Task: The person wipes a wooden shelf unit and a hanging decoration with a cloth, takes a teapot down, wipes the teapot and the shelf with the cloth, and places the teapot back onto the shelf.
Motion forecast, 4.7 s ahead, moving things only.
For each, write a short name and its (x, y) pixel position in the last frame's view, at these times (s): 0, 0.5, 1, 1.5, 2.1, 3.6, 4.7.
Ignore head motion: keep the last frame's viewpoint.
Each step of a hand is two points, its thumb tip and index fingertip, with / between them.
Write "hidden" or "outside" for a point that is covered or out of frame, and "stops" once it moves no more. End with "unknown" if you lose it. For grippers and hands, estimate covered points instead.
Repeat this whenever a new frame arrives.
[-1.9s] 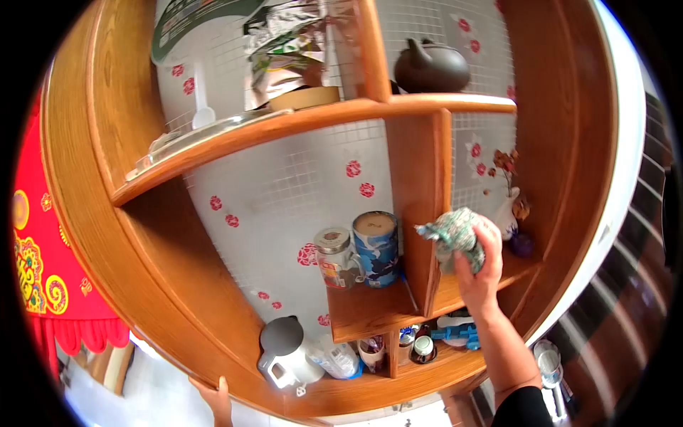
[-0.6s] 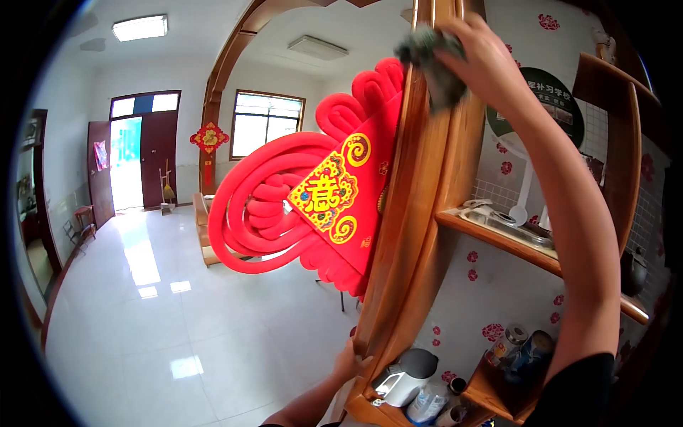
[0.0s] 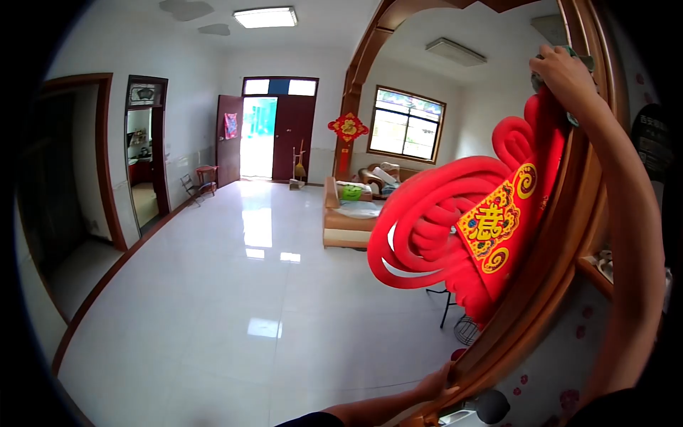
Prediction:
green patterned cloth: (560, 70) (531, 68) (498, 117) (519, 182) (527, 80) (388, 319) (482, 262)
right hand: (543, 70)/(540, 68) (508, 114)/(505, 110) (479, 173)/(453, 160) (530, 175)/(510, 142) (541, 54)/(533, 26) (407, 303)/(388, 275) (504, 262)/(517, 228)

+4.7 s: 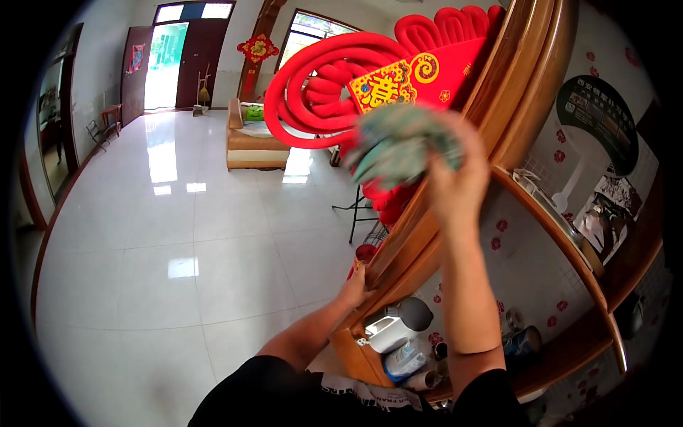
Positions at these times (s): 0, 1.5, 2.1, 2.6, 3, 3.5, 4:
green patterned cloth: (401, 145) (364, 14) (278, 81) (347, 196) (354, 228) (287, 226) outside
left hand: (375, 291)/(365, 268) (362, 12)/(378, 5) (270, 100)/(264, 66) (342, 191)/(337, 174) (349, 226)/(345, 205) (282, 216)/(293, 210) unknown
right hand: (423, 148)/(437, 116) (421, 184)/(430, 159) (425, 183)/(427, 162) (426, 178)/(426, 169) (424, 178)/(424, 174) (430, 187)/(429, 177) (429, 184)/(429, 174)

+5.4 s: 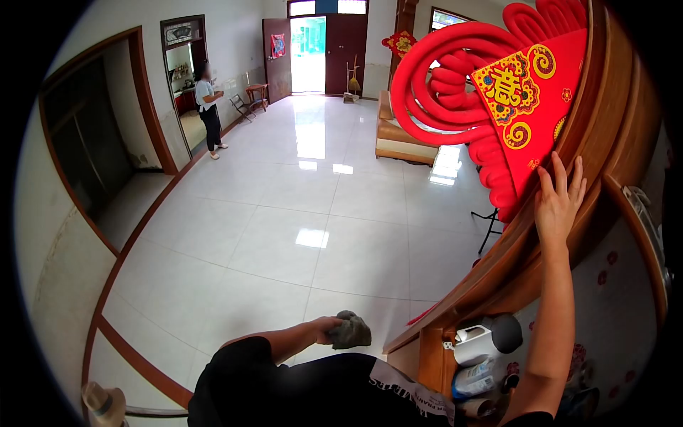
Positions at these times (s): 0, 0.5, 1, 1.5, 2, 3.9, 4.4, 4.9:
green patterned cloth: (349, 331) (349, 336) (353, 336) (398, 338) (471, 373) hidden hidden hidden
left hand: (343, 323)/(349, 323) (343, 327)/(349, 329) (349, 329)/(355, 329) (400, 331)/(407, 325) (477, 364)/(496, 349) unknown

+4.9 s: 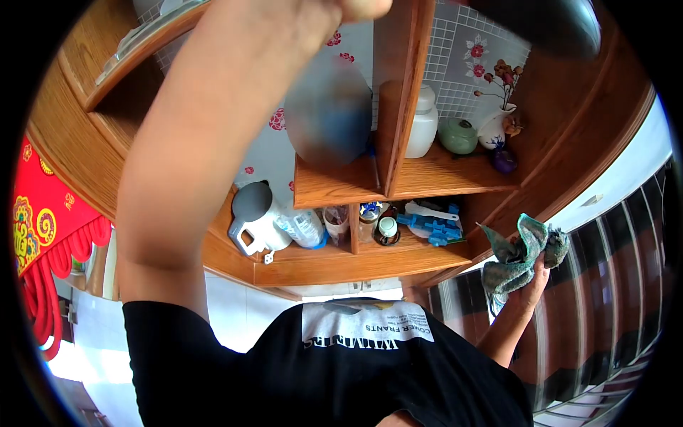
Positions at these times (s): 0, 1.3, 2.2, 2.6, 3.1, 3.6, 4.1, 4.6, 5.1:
green patterned cloth: (521, 259) (320, 145) (330, 168) (310, 169) (308, 175) (319, 163) (324, 148) (296, 194) (337, 184)
dark brown clay teapot: (544, 21) (310, 186) (310, 185) (310, 187) (309, 189) (306, 184) (312, 181) (314, 189) (311, 180)
left hand: outside (280, 191)/(278, 182) (280, 168)/(287, 164) stops
right hand: (539, 252)/(532, 236) (324, 147)/(324, 119) (320, 160)/(316, 145) (302, 162)/(282, 156) (303, 156)/(284, 163) (315, 153)/(291, 148) (329, 138)/(308, 124) (294, 179)/(292, 180) (340, 174)/(336, 171)

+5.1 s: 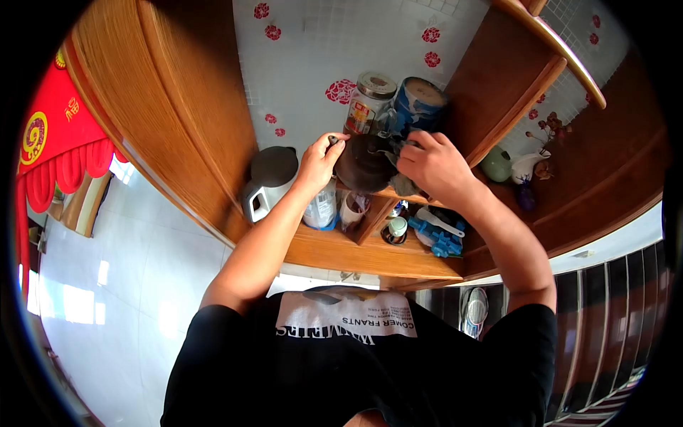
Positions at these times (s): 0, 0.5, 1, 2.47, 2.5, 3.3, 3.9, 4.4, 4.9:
green patterned cloth: (404, 176) (429, 196) (373, 165) hidden hidden hidden (419, 182) (410, 196) (409, 212)
dark brown clay teapot: (365, 163) (367, 164) (355, 163) hidden hidden hidden (369, 164) (365, 167) (377, 173)
left hand: (341, 141)/(346, 139) (341, 143)/(347, 141) (340, 144)/(345, 140) (348, 140)/(346, 137) (350, 140)/(348, 137) (339, 141)/(345, 141) (342, 141)/(346, 140) (341, 143)/(347, 141) (385, 159)/(386, 142)
right hand: (410, 168)/(407, 164) (435, 196)/(440, 170) (371, 173)/(363, 154) (374, 173)/(365, 156) (381, 168)/(371, 154) (398, 161)/(388, 148) (402, 152)/(393, 141) (417, 177)/(425, 160) (415, 193)/(425, 179)

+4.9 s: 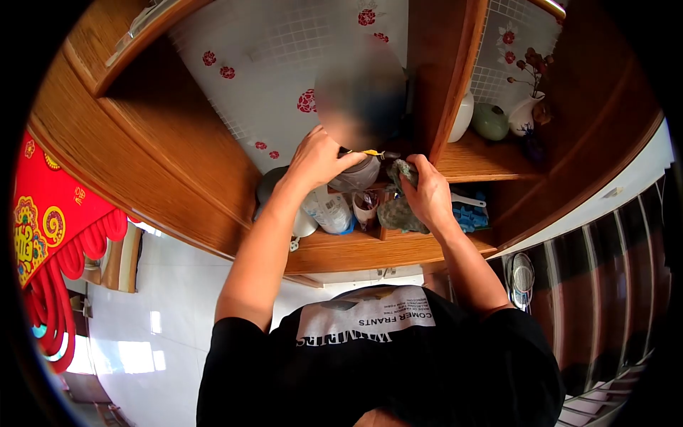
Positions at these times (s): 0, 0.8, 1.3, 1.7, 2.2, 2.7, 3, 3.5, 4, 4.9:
green patterned cloth: (401, 197) (385, 184) (386, 189) (390, 186) (390, 191) (394, 202) (395, 193) (398, 213) (412, 178) (404, 162)
left hand: (358, 154)/(356, 137) (368, 143)/(367, 138) (370, 141)/(367, 141) unknown
right hand: (402, 177)/(408, 160) (385, 163)/(385, 157) (385, 164)/(387, 163) (398, 168)/(395, 148) (387, 154)/(385, 153) (389, 183)/(390, 171) (399, 173)/(399, 156) (395, 188)/(391, 169) (392, 131)/(387, 127) (376, 149)/(373, 139)

